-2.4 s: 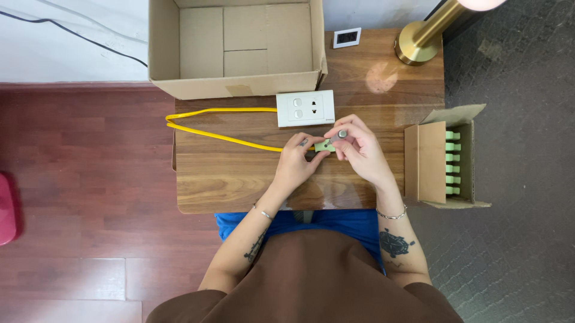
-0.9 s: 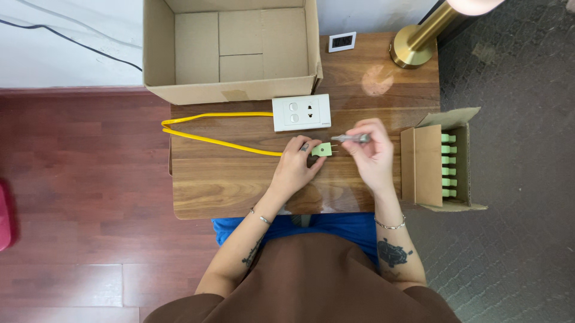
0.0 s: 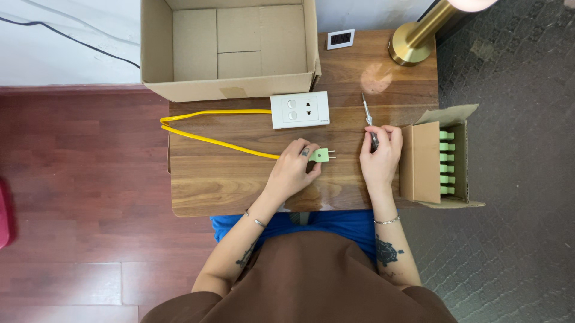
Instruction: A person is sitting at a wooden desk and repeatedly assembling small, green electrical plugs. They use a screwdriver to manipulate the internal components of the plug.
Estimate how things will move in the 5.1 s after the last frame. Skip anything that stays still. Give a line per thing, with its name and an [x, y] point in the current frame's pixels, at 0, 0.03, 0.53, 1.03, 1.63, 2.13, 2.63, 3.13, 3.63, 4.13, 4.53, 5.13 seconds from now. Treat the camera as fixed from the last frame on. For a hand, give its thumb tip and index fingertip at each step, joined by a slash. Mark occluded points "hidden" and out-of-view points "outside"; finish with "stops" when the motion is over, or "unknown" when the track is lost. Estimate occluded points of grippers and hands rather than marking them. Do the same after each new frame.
green plug cover: [319, 155] [319, 156] [318, 158] [317, 159] [323, 155] [331, 142] [335, 138] stops
left hand: [314, 162]/[315, 148] [314, 164]/[315, 149] [311, 167]/[315, 151] [299, 162]/[304, 154] [300, 161]/[304, 159] stops
right hand: [367, 132]/[367, 129] [366, 132]/[367, 129] [319, 165]/[320, 150] [320, 166]/[319, 152] [322, 164]/[324, 149] [333, 145]/[330, 139] [340, 142]/[336, 141] [334, 154]/[333, 154] [334, 154]/[334, 154] [339, 151]/[338, 150] [330, 163]/[331, 162] [341, 158]/[343, 159]

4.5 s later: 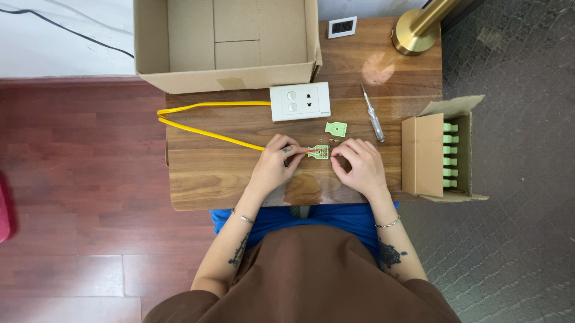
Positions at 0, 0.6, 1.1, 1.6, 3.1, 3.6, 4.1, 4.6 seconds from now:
brass plug pin: [331, 155] [339, 146] hidden hidden [338, 145] [336, 147] [329, 157] [330, 156]
left hand: [300, 153]/[303, 152] [297, 155]/[303, 152] [287, 158]/[296, 157] [288, 144]/[287, 145] [315, 159]/[313, 143] stops
right hand: [330, 156]/[332, 155] [342, 150]/[344, 152] [324, 158]/[325, 146] [324, 158]/[325, 146] [336, 149]/[338, 145] [338, 148]/[338, 149] [328, 155]/[327, 155] [330, 150]/[330, 148]

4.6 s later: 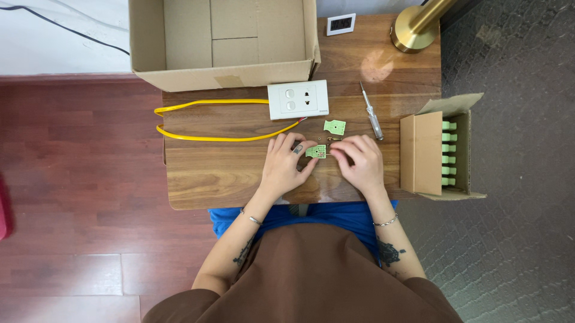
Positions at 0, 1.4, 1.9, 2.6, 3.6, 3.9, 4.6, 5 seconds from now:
green plug cover: [335, 127] [335, 127] [336, 128] [336, 129] [316, 153] stops
brass plug pin: [333, 139] [329, 149] [328, 149] [328, 150] hidden hidden hidden [329, 151]
left hand: [313, 159]/[313, 145] [313, 161]/[313, 147] [312, 161]/[313, 146] [311, 161]/[312, 147] [308, 163]/[310, 144] [310, 160]/[309, 148] [307, 161]/[307, 154] [311, 144]/[313, 141]
right hand: [328, 148]/[329, 146] [334, 135]/[337, 122] [338, 132]/[339, 122] [332, 136]/[340, 122] [316, 158]/[316, 145] [316, 159]/[316, 147] [319, 161]/[322, 147] [319, 160]/[322, 146]

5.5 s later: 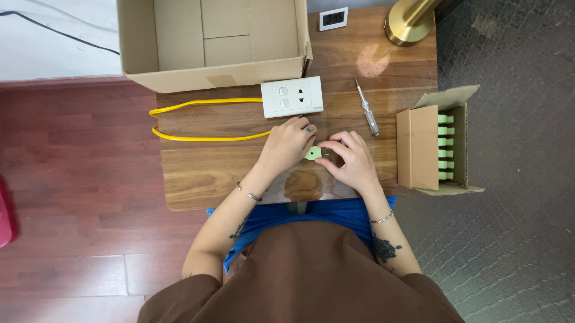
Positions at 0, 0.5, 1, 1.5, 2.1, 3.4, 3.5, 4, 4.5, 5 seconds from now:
clear-handled screwdriver: [366, 107] [366, 107] [366, 107] [366, 107] [366, 107] [366, 107] [366, 107] [365, 107] [344, 136] [333, 149]
green plug base: [313, 153] [315, 152] [314, 152] [313, 152] [313, 150] [309, 138] [309, 137] [312, 135] [303, 131] [303, 130]
green plug cover: [313, 153] [316, 151] [314, 151] [314, 151] [314, 149] [308, 137] [308, 136] [312, 135] [303, 131] [302, 130]
brass plug pin: [324, 148] hidden hidden hidden [323, 146] hidden hidden [319, 124] [307, 117] [307, 117]
brass plug pin: [325, 154] [325, 154] [324, 154] [324, 154] [324, 153] [318, 127] [319, 126] [323, 126] [313, 120] [312, 119]
left hand: [309, 137]/[306, 136] [308, 155]/[303, 151] [305, 162]/[301, 155] [303, 164]/[303, 155] [300, 153]/[303, 150] [307, 148]/[307, 137] [307, 147]/[308, 138] [308, 143]/[307, 136] [300, 138]/[299, 131] [301, 139]/[298, 131]
right hand: [314, 158]/[317, 145] [313, 157]/[316, 144] [313, 157]/[316, 144] [314, 157]/[316, 144] [311, 156]/[315, 142] [310, 140]/[316, 140] [309, 140]/[318, 138] [361, 120]/[372, 120] [348, 144]/[350, 140] [335, 155]/[339, 151]

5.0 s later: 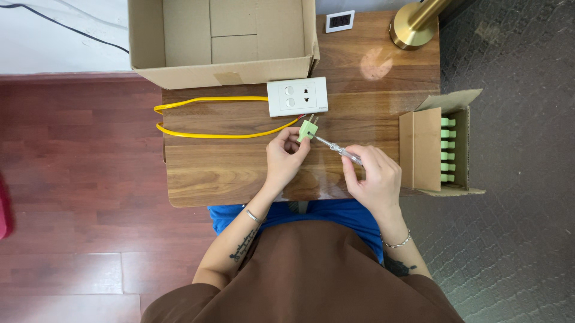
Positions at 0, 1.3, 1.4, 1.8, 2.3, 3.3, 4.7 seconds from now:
right hand: [339, 156]/[343, 151] [338, 150]/[339, 138] [335, 150]/[338, 139] [336, 149]/[340, 144] [335, 147]/[338, 139] [335, 149]/[339, 147] [326, 153]/[333, 153]

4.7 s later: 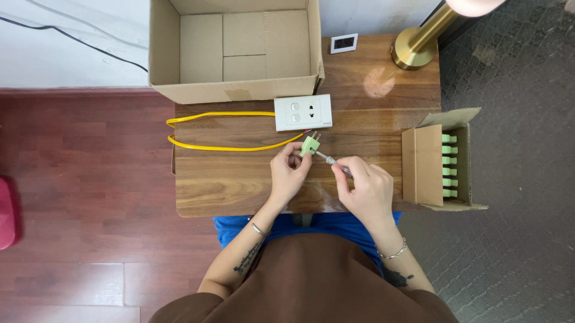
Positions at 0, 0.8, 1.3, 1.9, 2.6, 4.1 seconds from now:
clear-handled screwdriver: [334, 162] [336, 163] [336, 164] [362, 148] [354, 136] [360, 133]
left hand: [305, 154]/[305, 146] [304, 156]/[305, 148] [306, 157]/[307, 148] [302, 147]/[302, 138] [309, 151]/[309, 147] [440, 126]/[448, 127]
right hand: [331, 166]/[337, 167] [339, 168]/[341, 165] [335, 164]/[344, 167] [367, 150]/[369, 149] [352, 147]/[359, 145] [436, 158]/[435, 151]

